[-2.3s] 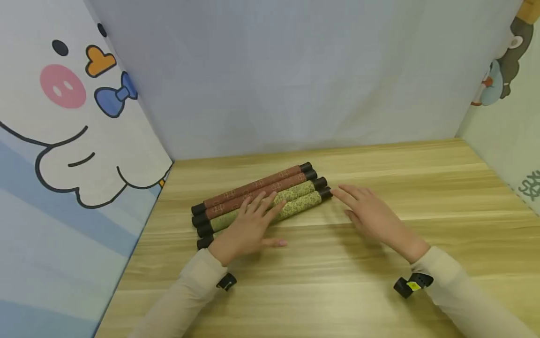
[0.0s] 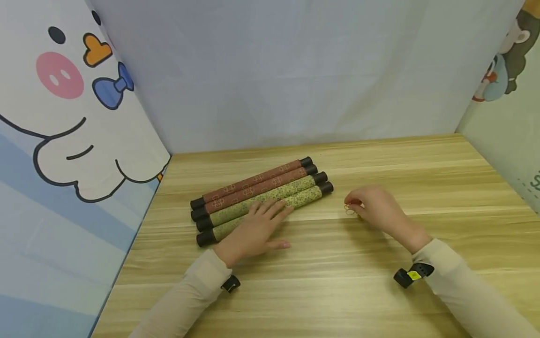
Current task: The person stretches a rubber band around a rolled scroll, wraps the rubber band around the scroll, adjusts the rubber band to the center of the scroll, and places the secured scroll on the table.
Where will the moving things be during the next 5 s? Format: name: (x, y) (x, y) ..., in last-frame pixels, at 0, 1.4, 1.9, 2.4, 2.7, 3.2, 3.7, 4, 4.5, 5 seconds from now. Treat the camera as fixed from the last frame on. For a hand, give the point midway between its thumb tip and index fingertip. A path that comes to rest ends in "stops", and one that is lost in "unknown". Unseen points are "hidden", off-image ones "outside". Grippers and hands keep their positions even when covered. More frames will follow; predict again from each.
thin yellow rubber band: (348, 207) (305, 238) (304, 236) (304, 238) (302, 239) (297, 254) (302, 255) (307, 254) (317, 256) (322, 259)
left hand: (287, 222) (298, 236) (297, 234) (293, 233) (286, 231) (287, 236) (292, 239) (292, 242) (304, 262) (309, 278)
right hand: (339, 204) (299, 234) (300, 233) (306, 239) (309, 247) (303, 276) (310, 269) (314, 264) (321, 259) (326, 247)

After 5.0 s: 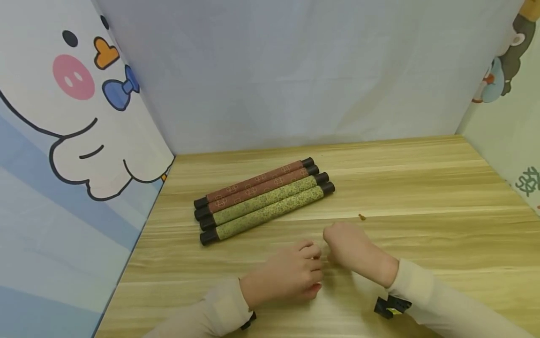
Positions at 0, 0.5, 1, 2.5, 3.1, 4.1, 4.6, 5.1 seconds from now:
green patterned scroll: (266, 206) (266, 206) (266, 206) (267, 205) (267, 206) (269, 209) (267, 215) (266, 219)
thin yellow rubber band: (324, 256) (318, 262) (306, 249) (318, 249) (329, 239) (334, 235) (338, 224) (341, 218)
left hand: (312, 275) (302, 253) (295, 239) (262, 208) (261, 208) (264, 210) (261, 217) (257, 219)
right hand: (327, 245) (324, 256) (311, 263) (311, 248) (319, 239) (323, 235) (327, 227) (329, 215)

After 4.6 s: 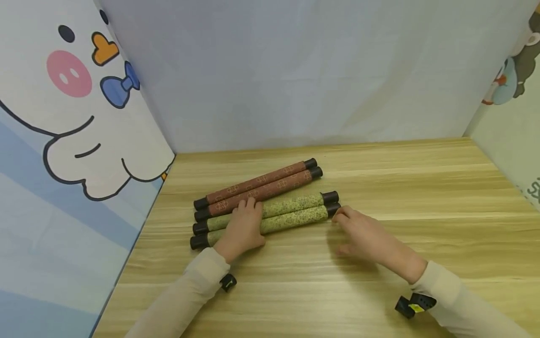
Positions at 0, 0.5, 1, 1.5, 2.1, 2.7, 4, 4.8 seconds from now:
green patterned scroll: (267, 218) (266, 222) (271, 224) (273, 223) (275, 230) (275, 231) (274, 233) (278, 236)
thin yellow rubber band: (340, 230) (343, 224) (344, 217) (342, 213) (343, 223) (341, 224) (340, 232) (342, 235)
left hand: (261, 220) (257, 222) (265, 223) (266, 223) (268, 227) (265, 227) (265, 229) (268, 232)
right hand: (328, 232) (331, 220) (331, 213) (326, 210) (325, 214) (341, 205) (332, 232) (334, 210)

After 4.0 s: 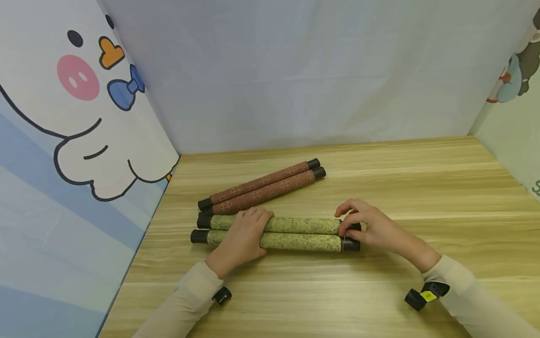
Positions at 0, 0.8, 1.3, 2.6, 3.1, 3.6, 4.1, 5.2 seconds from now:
green patterned scroll: (278, 233) (281, 236) (283, 238) (283, 238) (281, 234) (276, 228) (269, 219) (276, 231)
thin yellow rubber band: (343, 231) (345, 235) (347, 238) (348, 231) (331, 230) (336, 226) (343, 205) (349, 231)
right hand: (335, 231) (337, 210) (336, 219) (326, 212) (315, 227) (321, 219) (328, 205) (331, 215)

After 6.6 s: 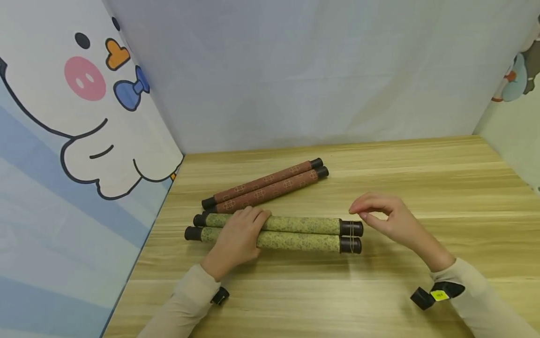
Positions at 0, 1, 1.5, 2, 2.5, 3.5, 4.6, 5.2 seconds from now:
green patterned scroll: (275, 233) (273, 235) (280, 237) (280, 238) (282, 240) (272, 229) (273, 220) (266, 227)
thin yellow rubber band: (352, 236) (350, 237) (357, 231) (351, 243) (349, 248) (341, 226) (338, 208) (334, 221)
right hand: (347, 211) (338, 220) (341, 209) (327, 218) (328, 222) (332, 225) (329, 230) (336, 221)

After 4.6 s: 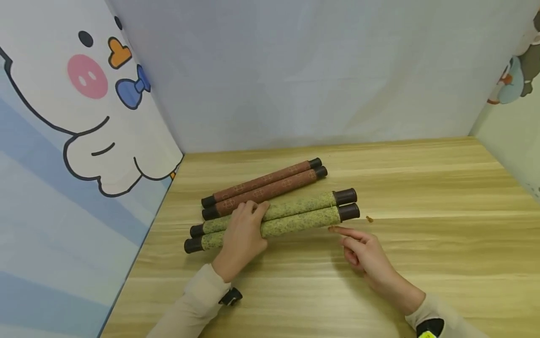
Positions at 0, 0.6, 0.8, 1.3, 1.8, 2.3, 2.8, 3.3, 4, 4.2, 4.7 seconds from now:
green patterned scroll: (273, 219) (266, 226) (271, 227) (276, 235) (282, 241) (285, 237) (291, 236) stops
thin yellow rubber band: (337, 207) (332, 219) (336, 226) (344, 236) (338, 247) hidden hidden hidden hidden hidden hidden
left hand: (261, 216) (259, 218) (264, 222) (270, 227) (274, 232) (272, 230) (263, 229) stops
right hand: (327, 228) (335, 219) (328, 225) (326, 233) (317, 239) (329, 234) stops

